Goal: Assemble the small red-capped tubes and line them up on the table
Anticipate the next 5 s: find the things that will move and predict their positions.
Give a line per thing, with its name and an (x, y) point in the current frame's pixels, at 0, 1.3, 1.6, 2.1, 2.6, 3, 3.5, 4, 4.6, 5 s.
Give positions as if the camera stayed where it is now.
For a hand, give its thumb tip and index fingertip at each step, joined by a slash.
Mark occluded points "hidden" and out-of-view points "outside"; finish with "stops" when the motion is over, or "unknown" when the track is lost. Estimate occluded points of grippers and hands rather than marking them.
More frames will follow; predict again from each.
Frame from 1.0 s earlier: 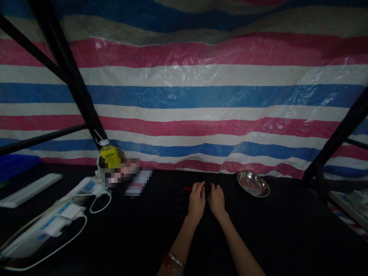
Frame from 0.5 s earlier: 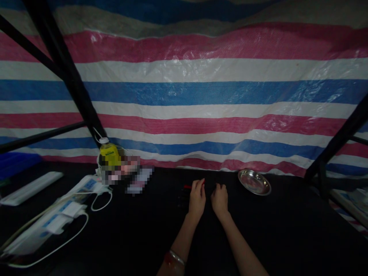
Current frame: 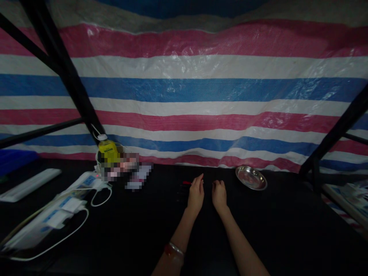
red pen: (187, 182) (187, 182) (187, 182) (192, 183) (196, 184) (198, 185) (200, 180) (205, 178) (202, 181) (193, 180)
left hand: (201, 182)/(205, 174) (205, 184)/(208, 178) (203, 184)/(206, 178) (201, 185)/(200, 177) (196, 185)/(192, 179) (196, 185)/(193, 179) (196, 182)/(198, 177) (205, 183)/(208, 178) (195, 177)/(198, 185) (183, 174)/(188, 182)
right hand: (215, 184)/(212, 183) (209, 180)/(209, 180) (205, 181)/(206, 180) (211, 180)/(213, 178) (206, 184)/(202, 182) (206, 188)/(200, 188) (207, 182)/(205, 179) (209, 183)/(208, 174) (214, 179)/(214, 178) (204, 182)/(202, 178)

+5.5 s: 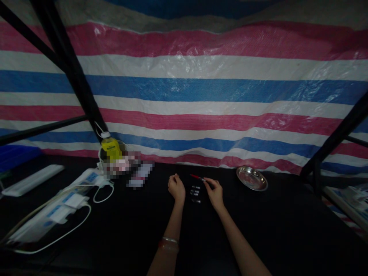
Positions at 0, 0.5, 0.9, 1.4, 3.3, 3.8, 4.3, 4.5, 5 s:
left hand: (176, 175)/(179, 177) (173, 176)/(176, 176) (175, 174)/(178, 174) (187, 155)/(189, 156) unknown
right hand: (205, 181)/(204, 179) (204, 186)/(201, 181) (200, 185)/(200, 181) (156, 215)/(166, 200) unknown

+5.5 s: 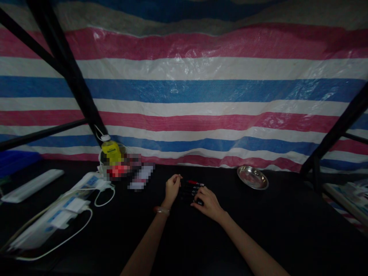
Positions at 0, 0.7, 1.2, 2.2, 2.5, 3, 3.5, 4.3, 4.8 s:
black pen: (193, 202) (200, 191) (198, 193) (191, 186) (189, 183) (190, 183) (190, 195) (189, 206) (189, 206)
left hand: (181, 175)/(182, 179) (198, 196)/(198, 181) (196, 188)/(193, 193) (189, 185)/(189, 192) (183, 180)/(185, 185) (186, 181)/(185, 185) (189, 196)/(188, 193) (184, 179)/(182, 187) (183, 179)/(182, 187)
right hand: (192, 205)/(195, 202) (203, 186)/(202, 195) (201, 190)/(198, 195) (217, 181)/(214, 180) (217, 183)/(215, 177) (219, 183)/(219, 178) (219, 183)/(218, 178) (213, 185)/(211, 181) (213, 184)/(211, 180)

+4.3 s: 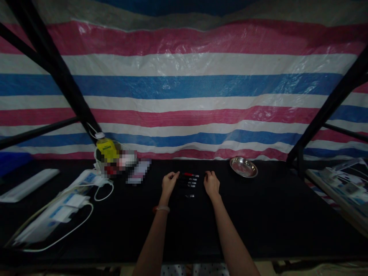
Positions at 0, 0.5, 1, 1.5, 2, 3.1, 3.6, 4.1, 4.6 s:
black pen: (186, 186) (186, 186) (186, 185) (185, 181) (197, 175) (186, 178) (184, 183) stops
left hand: (179, 172)/(178, 179) (178, 172)/(178, 180) (177, 172)/(176, 179) (176, 171)/(176, 176) (180, 174)/(176, 170) (179, 173)/(177, 168) (182, 175)/(181, 177) (182, 176)/(180, 178) (181, 178)/(179, 179)
right hand: (207, 176)/(205, 173) (207, 175)/(205, 172) (190, 184)/(192, 182) (189, 182)/(190, 182) (198, 172)/(196, 176) (195, 178)/(190, 176) (208, 172)/(210, 168) (216, 172)/(214, 171) (214, 176)/(213, 176)

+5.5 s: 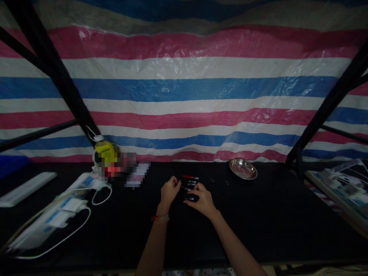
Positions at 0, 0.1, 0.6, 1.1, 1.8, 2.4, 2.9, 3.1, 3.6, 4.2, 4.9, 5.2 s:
black pen: (186, 185) (186, 185) (186, 185) (186, 185) (186, 180) (187, 184) (187, 187) (188, 186) (180, 199) (181, 200) (180, 200) (182, 198)
left hand: (180, 182)/(177, 185) (180, 181)/(177, 185) (180, 182)/(178, 186) (179, 185)/(179, 184) (176, 177)/(176, 176) (181, 180)/(182, 177) (188, 183)/(186, 189) (188, 182)/(186, 190) (182, 184)/(179, 191) (186, 183)/(182, 191) (168, 174)/(172, 180) (172, 173)/(176, 178)
right hand: (185, 203)/(187, 195) (186, 201)/(187, 195) (189, 193)/(189, 191) (190, 191)/(189, 189) (196, 182)/(196, 180) (193, 186)/(192, 186) (189, 190)/(188, 190) (193, 186)/(190, 185) (210, 178)/(210, 179) (211, 179)/(212, 181) (194, 189)/(195, 187) (186, 198)/(185, 196)

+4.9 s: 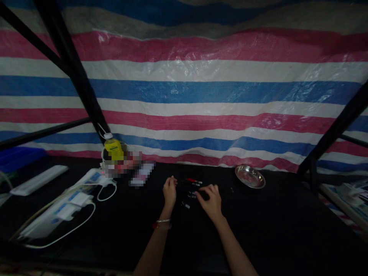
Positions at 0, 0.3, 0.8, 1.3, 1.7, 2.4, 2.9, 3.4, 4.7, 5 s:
black pen: (182, 203) (185, 201) (188, 198) stops
left hand: (172, 175)/(176, 182) (176, 175)/(179, 180) (180, 176)/(182, 176) (176, 174)/(179, 174) (179, 176)/(180, 175) (187, 181)/(185, 176) (180, 176)/(180, 181) (183, 181)/(182, 184) (188, 185)/(190, 185) (188, 185)/(190, 185)
right hand: (197, 192)/(199, 191) (189, 201)/(188, 199) (196, 192)/(194, 190) (200, 188)/(198, 185) (198, 184)/(196, 184) (196, 186)/(194, 185) (204, 182)/(202, 178) (213, 181)/(210, 179) (211, 184)/(210, 182) (204, 183)/(203, 178)

